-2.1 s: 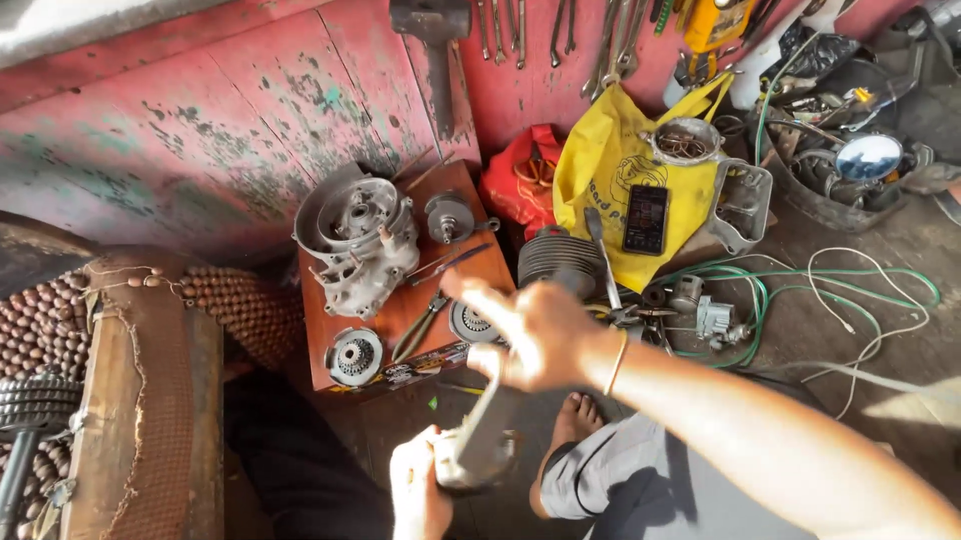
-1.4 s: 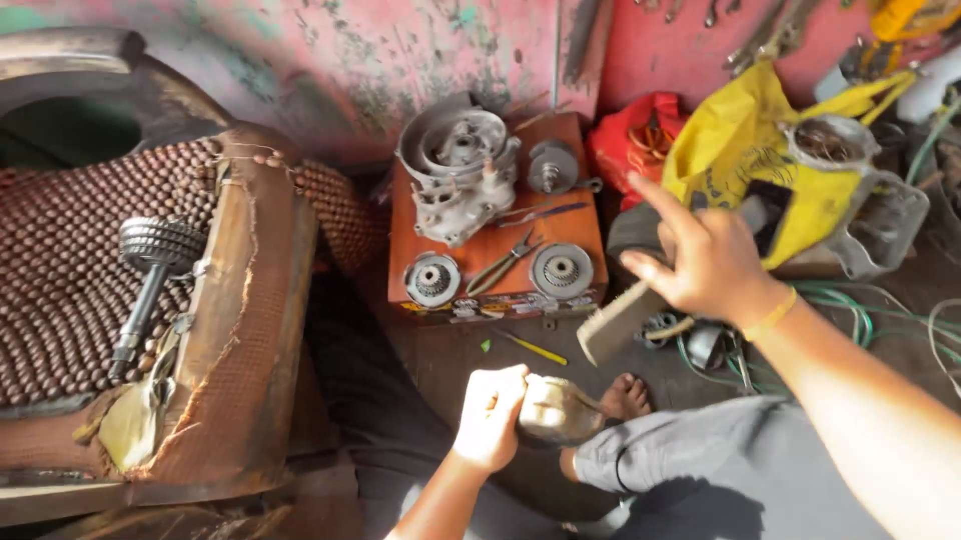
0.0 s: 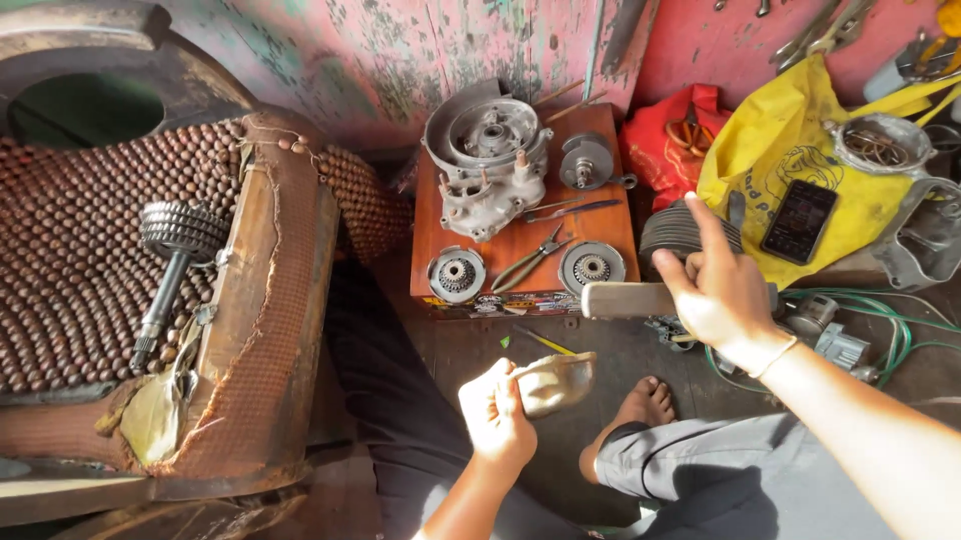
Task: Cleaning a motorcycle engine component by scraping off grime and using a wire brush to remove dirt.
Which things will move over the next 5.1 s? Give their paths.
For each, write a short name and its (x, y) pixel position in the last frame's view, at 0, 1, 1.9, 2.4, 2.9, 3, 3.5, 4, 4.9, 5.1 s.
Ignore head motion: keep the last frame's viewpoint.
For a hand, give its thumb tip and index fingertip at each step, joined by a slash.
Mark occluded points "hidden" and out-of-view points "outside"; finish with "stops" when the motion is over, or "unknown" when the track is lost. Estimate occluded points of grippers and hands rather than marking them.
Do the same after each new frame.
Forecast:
wooden-handled wire brush: (661, 299) (604, 325) (574, 330) (563, 328) (578, 339) (599, 317) (562, 338) (578, 344) (630, 416) (642, 406)
grimy metal engine cover: (554, 384) (559, 378) (545, 394) (536, 387) (509, 391) (499, 382) (544, 401) (512, 393) (577, 441) (579, 444)
left hand: (511, 380)/(528, 387) (524, 361)/(542, 366) (503, 332)/(544, 340) (489, 344)/(522, 345) (468, 364)/(489, 344) (455, 361)/(482, 351) (512, 358)/(531, 350) (508, 368)/(514, 349) (557, 392)/(574, 390) (559, 393)/(569, 414)
right hand: (666, 261)/(696, 199) (606, 279)/(623, 215) (586, 357)/(563, 305) (584, 367)/(567, 310) (607, 368)/(575, 318) (625, 350)/(599, 297) (581, 368)/(556, 311) (604, 371)/(574, 320) (618, 354)/(608, 351) (636, 340)/(621, 329)

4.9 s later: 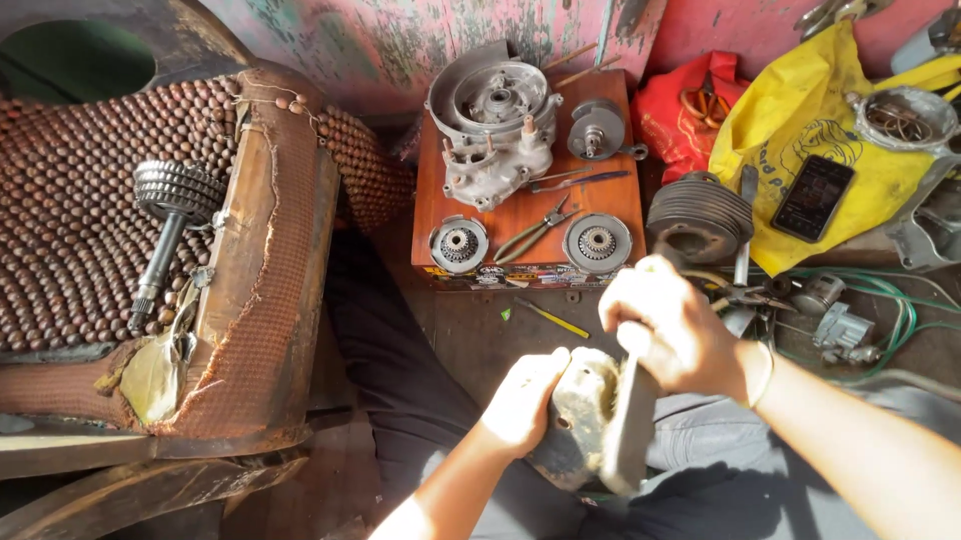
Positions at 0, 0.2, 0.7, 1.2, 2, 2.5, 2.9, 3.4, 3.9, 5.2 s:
wooden-handled wire brush: (635, 397) (649, 388) (658, 390) (643, 406) (629, 377) (664, 308) (644, 303) (627, 285) (659, 336) (581, 308)
grimy metal engine cover: (580, 420) (582, 424) (591, 416) (588, 416) (563, 402) (560, 391) (528, 379) (530, 348) (599, 382) (574, 351)
left hand: (561, 371)/(577, 369) (563, 372)/(572, 393) (570, 383)/(566, 416) (567, 386)/(563, 414) (549, 388)/(548, 364) (514, 354)/(528, 334) (471, 349)/(507, 365) (460, 340)/(482, 320) (533, 418)/(557, 354) (583, 391)/(575, 381)
right hand: (625, 333)/(615, 331) (644, 319)/(629, 308) (664, 332)/(645, 316) (637, 350)/(618, 330) (629, 319)/(604, 300) (670, 260)/(659, 241) (662, 250)/(642, 237) (601, 344)/(593, 307) (671, 368)/(648, 349) (597, 358)/(597, 313)

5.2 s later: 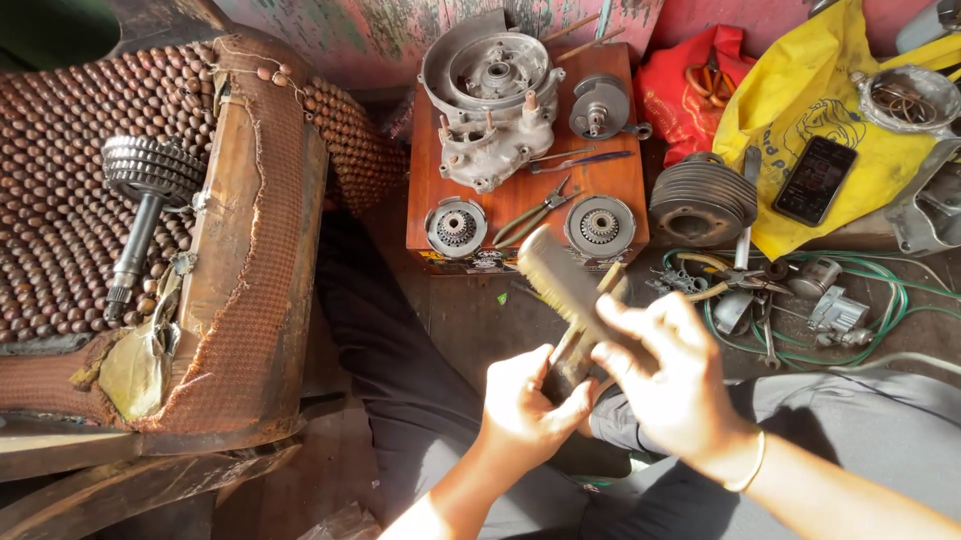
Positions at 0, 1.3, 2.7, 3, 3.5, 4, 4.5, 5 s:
wooden-handled wire brush: (586, 300) (572, 328) (563, 325) (604, 289) (618, 280) (608, 280) (652, 274) (633, 315)
grimy metal engine cover: (578, 345) (578, 325) (583, 335) (579, 345) (583, 345) (581, 348) (549, 328) (541, 324)
left hand: (588, 387)/(580, 377) (581, 375)/(571, 358) (585, 387)/(585, 352) (588, 386)/(582, 369) (588, 387)/(560, 389) (590, 390)/(572, 380) (552, 389)/(531, 383) (549, 379)/(525, 384)
right hand: (601, 352)/(603, 305) (599, 372)/(595, 331) (590, 370)/(581, 327) (620, 328)/(616, 288) (631, 316)/(629, 276) (618, 329)/(627, 284) (670, 317)/(665, 257) (657, 356)/(644, 305)

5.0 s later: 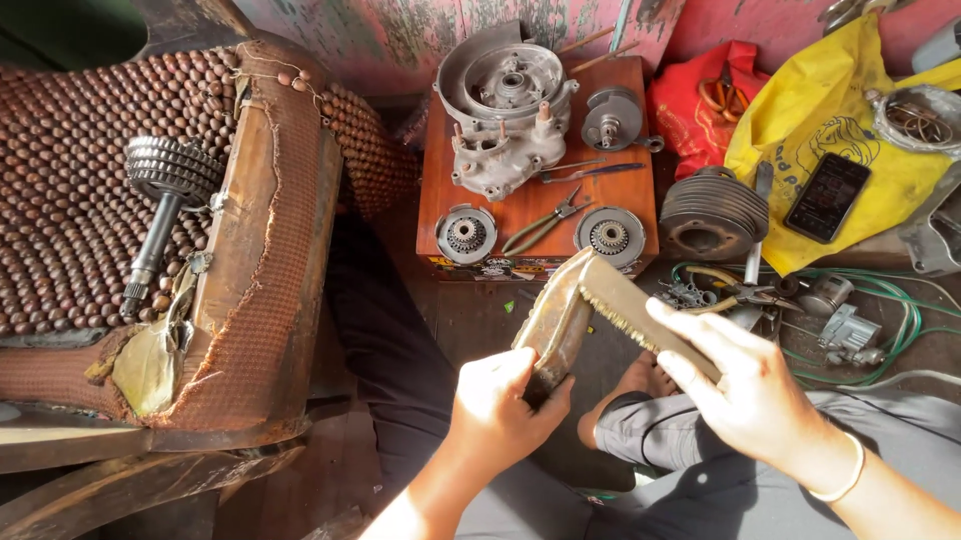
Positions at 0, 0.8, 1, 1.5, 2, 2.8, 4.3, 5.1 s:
wooden-handled wire brush: (646, 320) (631, 308) (587, 362) (586, 370) (580, 340) (652, 284) (588, 352) (591, 351)
grimy metal engine cover: (556, 326) (552, 333) (558, 311) (564, 315) (559, 315) (570, 347) (568, 340) (571, 332)
left hand: (562, 381)/(540, 384) (555, 383)/(538, 367) (548, 383)/(541, 363) (550, 383)/(537, 377) (559, 383)/(548, 359) (581, 422)/(585, 347) (583, 393)/(585, 362) (581, 390)/(592, 340)
right hand: (669, 361)/(657, 310) (647, 348)/(638, 298) (612, 408)/(591, 353) (614, 416)/(592, 360) (600, 384)/(585, 335) (666, 346)/(674, 279) (610, 401)/(593, 348) (620, 396)/(594, 345)

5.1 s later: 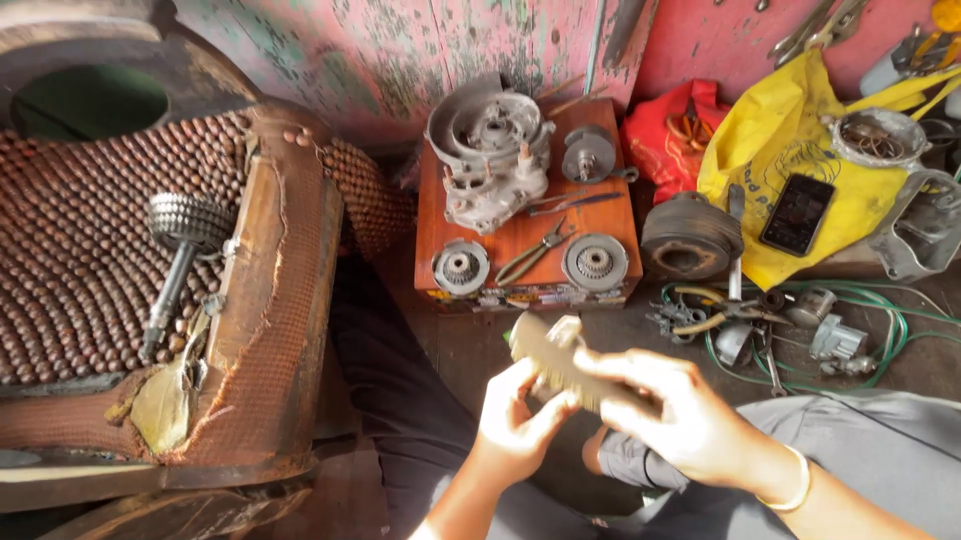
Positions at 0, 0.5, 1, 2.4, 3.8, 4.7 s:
wooden-handled wire brush: (580, 372) (597, 355) (605, 344) (611, 364) (594, 358) (599, 364)
grimy metal engine cover: (559, 354) (552, 371) (561, 367) (549, 361) (564, 356) (573, 383)
left hand: (571, 407)/(578, 360) (573, 405)/(572, 353) (581, 404)/(581, 362) (573, 399)/(565, 343) (580, 408)/(569, 364) (592, 413)/(594, 385)
right hand: (609, 413)/(582, 366) (618, 402)/(600, 351) (630, 386)/(607, 331) (638, 411)/(616, 354) (621, 401)/(599, 359) (626, 412)/(600, 352)

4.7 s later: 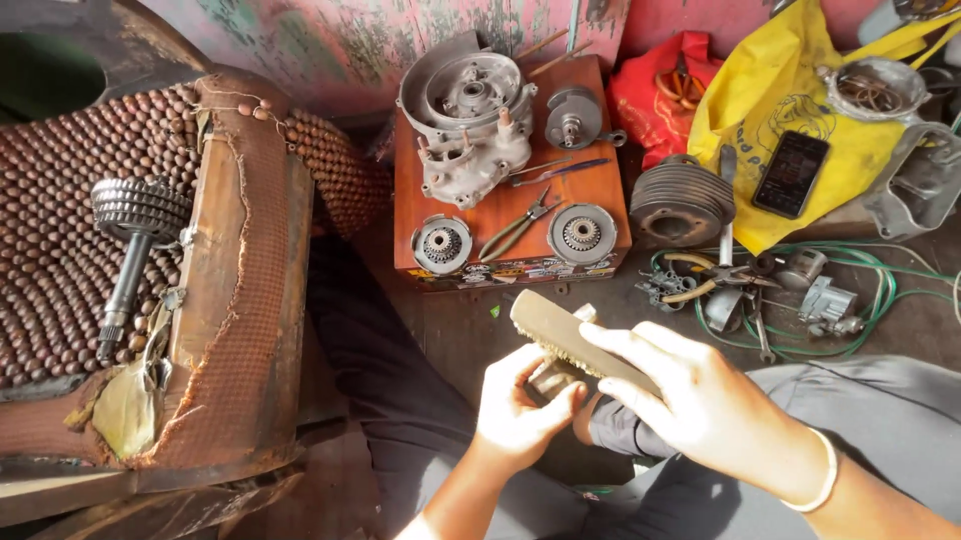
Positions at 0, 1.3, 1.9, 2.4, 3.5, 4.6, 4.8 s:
wooden-handled wire brush: (586, 345) (584, 320) (580, 341) (591, 339) (627, 279) (652, 323) (606, 381)
grimy metal engine cover: (559, 364) (554, 351) (552, 350) (548, 354) (552, 342) (560, 352) (568, 348)
left hand: (579, 395)/(581, 365) (568, 383)/(573, 339) (569, 381)/(573, 340) (563, 376)/(566, 355) (563, 377)/(567, 354) (567, 401)/(555, 400) (579, 405)/(571, 388)
right hand: (615, 394)/(587, 332) (611, 360)/(588, 311) (614, 379)/(582, 330) (626, 378)/(595, 327) (654, 322)/(636, 264) (668, 274)/(656, 238) (615, 328)/(595, 259)

